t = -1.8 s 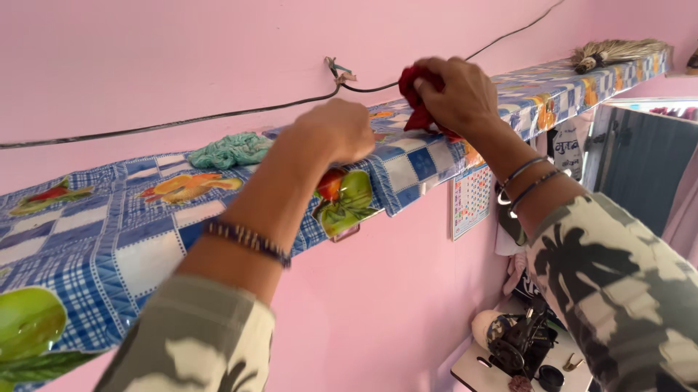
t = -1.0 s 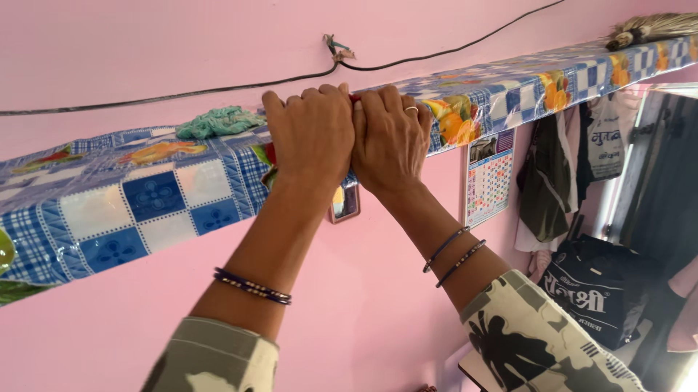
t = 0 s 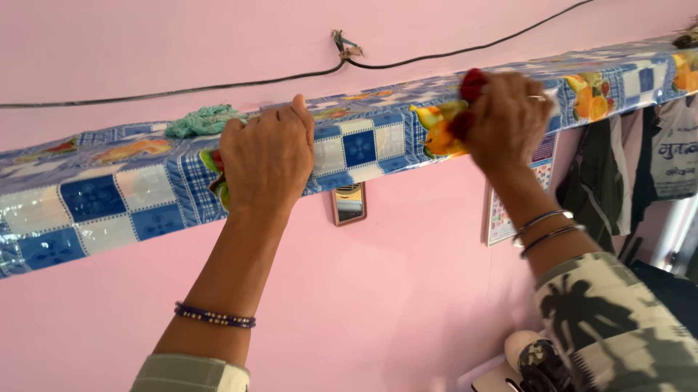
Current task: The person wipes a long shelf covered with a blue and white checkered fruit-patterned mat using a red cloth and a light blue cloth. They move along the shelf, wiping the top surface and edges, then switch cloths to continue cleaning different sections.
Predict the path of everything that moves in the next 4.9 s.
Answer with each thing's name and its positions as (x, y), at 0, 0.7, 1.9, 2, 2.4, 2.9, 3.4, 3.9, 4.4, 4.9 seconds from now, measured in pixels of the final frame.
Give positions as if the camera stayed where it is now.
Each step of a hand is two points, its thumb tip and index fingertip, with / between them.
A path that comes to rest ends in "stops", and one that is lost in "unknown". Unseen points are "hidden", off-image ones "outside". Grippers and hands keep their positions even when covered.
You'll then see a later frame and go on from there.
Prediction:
red cloth: (469, 103) (428, 106) (375, 115) (377, 116) (410, 112) (545, 89) (611, 78) (590, 89) (586, 89) (593, 90)
left hand: (299, 96)/(287, 144) (283, 124)/(269, 148) (368, 116)/(349, 131) (365, 116)/(346, 130) (352, 118)/(331, 129) (394, 112)/(376, 129) (406, 116)/(390, 126) (411, 126)/(407, 100) (484, 101)/(466, 75) (580, 85)/(558, 67)
right hand: (489, 90)/(487, 91) (442, 87)/(440, 82) (385, 111)/(383, 91) (383, 114)/(382, 93) (419, 99)/(422, 88) (562, 73)/(562, 74) (631, 69)/(627, 68) (610, 75)/(607, 65) (603, 74)/(603, 66) (614, 74)/(611, 65)

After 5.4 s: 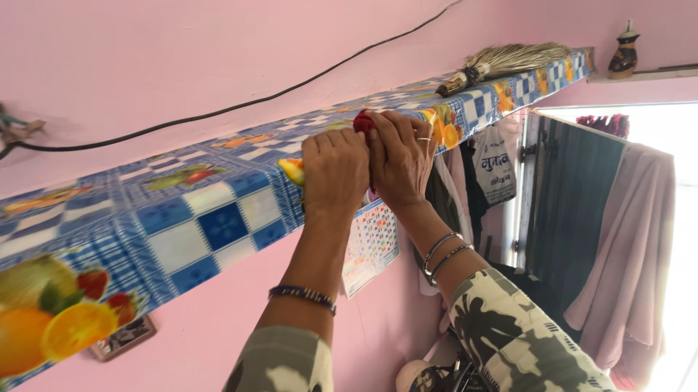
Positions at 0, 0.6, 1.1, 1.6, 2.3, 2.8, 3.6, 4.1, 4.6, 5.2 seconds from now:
red cloth: (363, 124) (443, 107) (400, 107) (417, 111) (319, 135) (409, 111) (387, 83) (276, 112) (234, 155) (303, 162)
left hand: (357, 134)/(342, 147) (355, 133)/(337, 146) (353, 137)/(336, 145) (356, 136)/(337, 145) (348, 147)/(336, 142) (350, 149)/(332, 140) (341, 79)/(313, 67) (286, 89)/(284, 95) (231, 174)/(213, 161) (298, 143)/(289, 143)
right hand: (373, 132)/(370, 114) (453, 97)/(451, 92) (413, 100)/(411, 84) (427, 100)/(430, 106) (314, 121)/(312, 116) (409, 99)/(416, 98) (399, 50)/(372, 47) (321, 91)/(325, 109) (320, 139)/(323, 138) (319, 103)/(328, 114)

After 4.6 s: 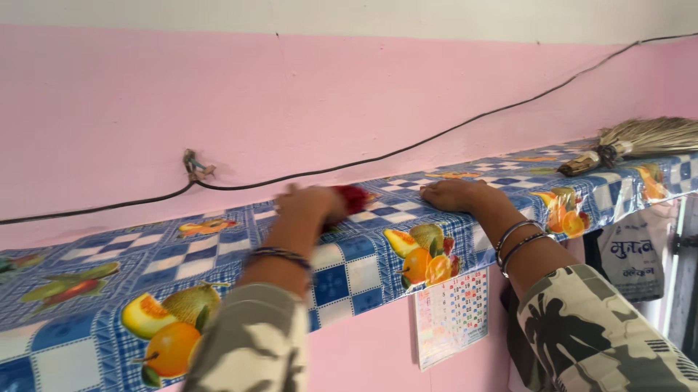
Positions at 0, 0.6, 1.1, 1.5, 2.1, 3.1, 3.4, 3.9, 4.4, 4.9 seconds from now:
red cloth: (347, 200) (406, 215) (403, 155) (243, 153) (93, 275) (144, 193) (102, 214) (79, 294) (402, 213) (305, 245)
left hand: (343, 217)/(329, 203) (405, 198)/(395, 196) (379, 124)/(375, 119) (217, 121)/(207, 83) (65, 301)/(79, 279) (53, 174)/(81, 195) (22, 229)/(50, 219) (10, 305)/(25, 295) outside (281, 229)/(279, 219)
right hand: (423, 193)/(424, 191) (427, 162)/(433, 171) (407, 85)/(390, 83) (216, 111)/(204, 116) (79, 262)/(105, 247) (172, 137)/(139, 152) (70, 150)/(86, 174) (26, 298)/(40, 272) (390, 211)/(398, 201) (284, 216)/(277, 207)

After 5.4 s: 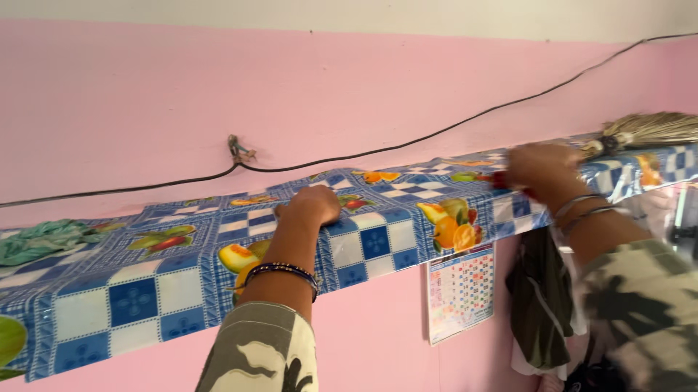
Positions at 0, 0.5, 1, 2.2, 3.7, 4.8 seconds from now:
red cloth: (507, 182) (411, 165) (455, 180) (552, 175) (405, 171) (508, 146)
left hand: (331, 204)/(325, 200) (369, 190)/(360, 186) (375, 196)/(361, 195) (372, 195)/(360, 191) (323, 164)/(324, 161) (280, 218)/(276, 218)
right hand: (525, 185)/(525, 176) (407, 159)/(403, 155) (466, 177)/(469, 173) (570, 179)/(574, 172) (404, 141)/(399, 133) (509, 133)/(532, 118)

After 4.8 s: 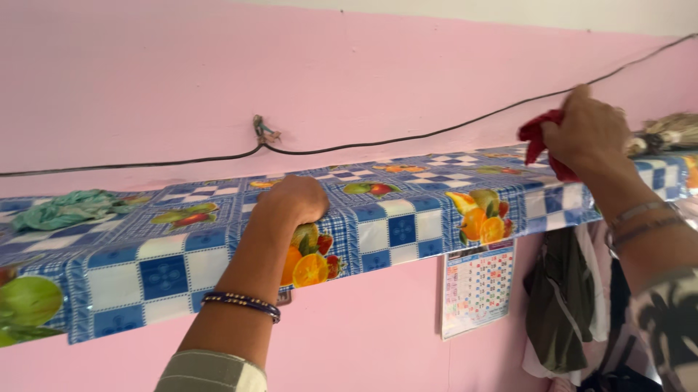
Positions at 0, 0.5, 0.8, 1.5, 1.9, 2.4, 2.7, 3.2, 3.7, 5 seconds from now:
red cloth: (545, 142) (495, 171) hidden hidden hidden hidden hidden hidden hidden hidden
light blue-green cloth: (70, 210) (70, 210) (70, 210) (160, 195) (161, 211) (91, 225) (91, 225) (91, 225) hidden (117, 228)
left hand: (316, 202)/(310, 203) (287, 187)/(282, 184) (147, 200)/(152, 189) (76, 166)/(76, 168) outside outside outside outside outside outside
right hand: (547, 129)/(572, 114) (371, 151)/(368, 131) (273, 163)/(268, 141) (118, 207)/(120, 173) (118, 178)/(113, 144) outside outside outside outside (116, 227)/(139, 212)

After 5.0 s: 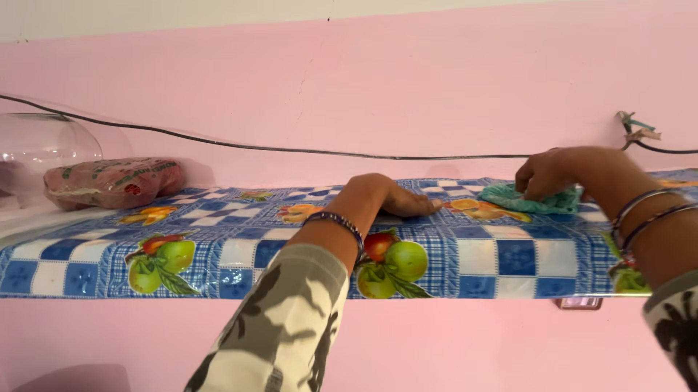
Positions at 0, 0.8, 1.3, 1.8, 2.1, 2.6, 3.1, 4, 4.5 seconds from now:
light blue-green cloth: (534, 197) (192, 152) (205, 212) (261, 214) (156, 221) (354, 216) (371, 201) (411, 166) (350, 254)
left hand: (437, 198)/(407, 196) (169, 121)/(167, 128) (208, 213)/(205, 207) (247, 211)/(258, 208) (146, 223)/(155, 224) (330, 217)/(340, 213) (312, 213)/(304, 212) (389, 157)/(393, 160) (385, 254)/(354, 217)
right hand: (522, 196)/(519, 187) (256, 181)/(257, 165) (268, 227)/(280, 205) (300, 189)/(300, 169) (315, 191)/(306, 168) (401, 187)/(381, 168) (516, 202)/(497, 191) (468, 190)/(434, 169) (341, 194)/(334, 193)

